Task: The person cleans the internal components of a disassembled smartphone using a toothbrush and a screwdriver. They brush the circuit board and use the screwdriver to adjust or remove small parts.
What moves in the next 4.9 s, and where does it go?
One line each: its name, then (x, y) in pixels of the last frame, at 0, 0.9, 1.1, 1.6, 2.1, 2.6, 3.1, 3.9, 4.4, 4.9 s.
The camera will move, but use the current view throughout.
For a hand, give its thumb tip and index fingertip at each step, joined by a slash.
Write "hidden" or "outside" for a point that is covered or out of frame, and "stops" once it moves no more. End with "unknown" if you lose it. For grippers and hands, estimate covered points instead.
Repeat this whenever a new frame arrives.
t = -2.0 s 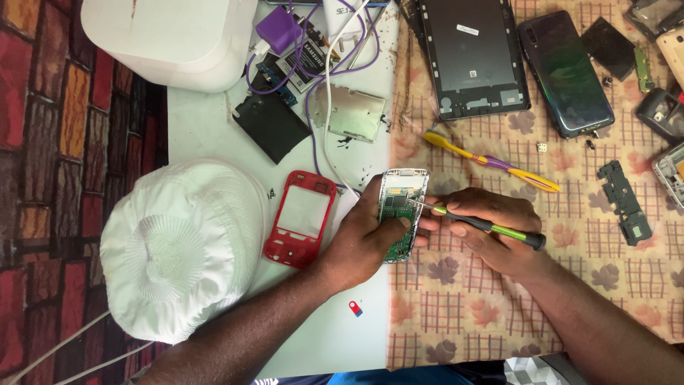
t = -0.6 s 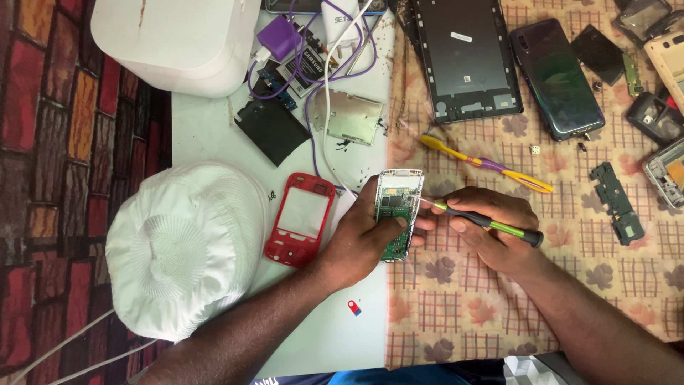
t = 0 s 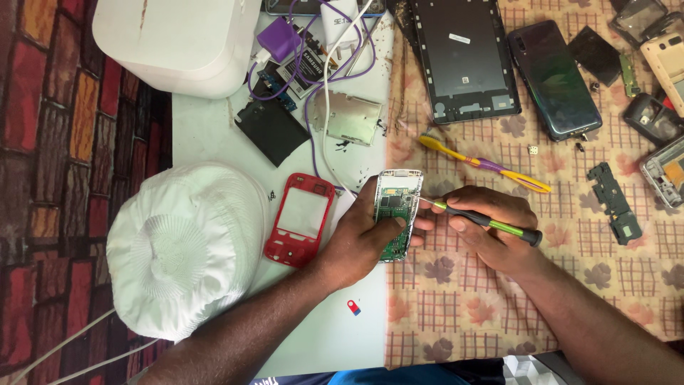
opened white phone with green circuit board: (397, 215) (396, 216) (396, 217) (395, 215) (396, 216) (402, 216) (406, 219) (405, 217) (414, 228) (429, 232)
green and black screwdriver: (479, 218) (479, 220) (479, 219) (478, 218) (478, 219) (487, 217) (489, 220) (501, 218) (490, 213) (494, 204)
left hand: (403, 217)/(408, 185) (401, 220)/(407, 187) (401, 220)/(408, 187) (396, 221)/(401, 188) (397, 224)/(400, 184) (404, 228)/(403, 175) (405, 226)/(406, 173) (403, 219)/(407, 176) (413, 233)/(412, 184) (422, 260)/(424, 188)
right hand: (454, 223)/(451, 203) (455, 224)/(452, 204) (454, 224)/(451, 204) (453, 224)/(450, 206) (454, 223)/(450, 205) (459, 218)/(456, 200) (459, 219)/(458, 204) (471, 212)/(472, 203) (455, 211)/(452, 197) (449, 211)/(460, 194)

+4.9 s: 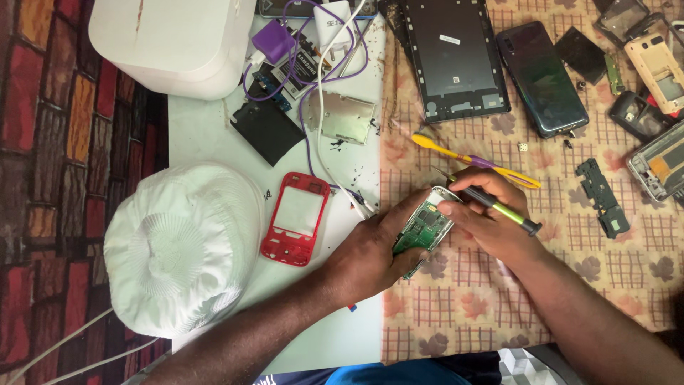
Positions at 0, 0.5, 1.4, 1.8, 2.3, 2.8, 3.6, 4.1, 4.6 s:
opened white phone with green circuit board: (425, 230) (427, 219) (427, 215) (427, 212) (426, 209) (427, 209) (425, 212) (430, 216) (420, 223)
green and black screwdriver: (488, 201) (501, 196) (496, 195) (501, 187) (496, 193) (494, 195) (497, 192) (486, 200) (471, 212)
left hand: (420, 258)/(420, 186) (416, 248)/(415, 195) (408, 244)/(405, 201) (408, 244)/(405, 196) (403, 226)/(403, 189) (404, 222)/(405, 185) (412, 226)/(394, 201) (419, 248)/(417, 197) (416, 255)/(413, 214)
right hand: (445, 209)/(455, 192) (462, 192)/(472, 180) (458, 196)/(464, 184) (464, 193)/(473, 172) (460, 202)/(465, 176) (458, 204)/(459, 179) (455, 210)/(465, 174) (444, 216)/(452, 188) (438, 225)/(446, 188)

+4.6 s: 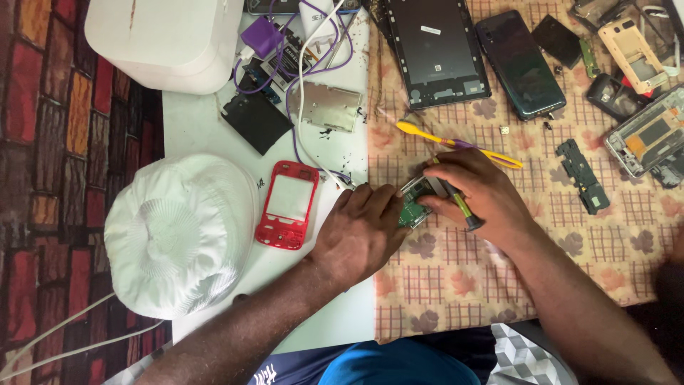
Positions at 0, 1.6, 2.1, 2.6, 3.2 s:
green and black screwdriver: (454, 194) (483, 216) (484, 213) (490, 212) (490, 207)
right hand: (424, 207)/(430, 171) (458, 217)/(462, 204) (458, 214)/(461, 203) (464, 212)/(465, 204) (464, 208)/(465, 198)

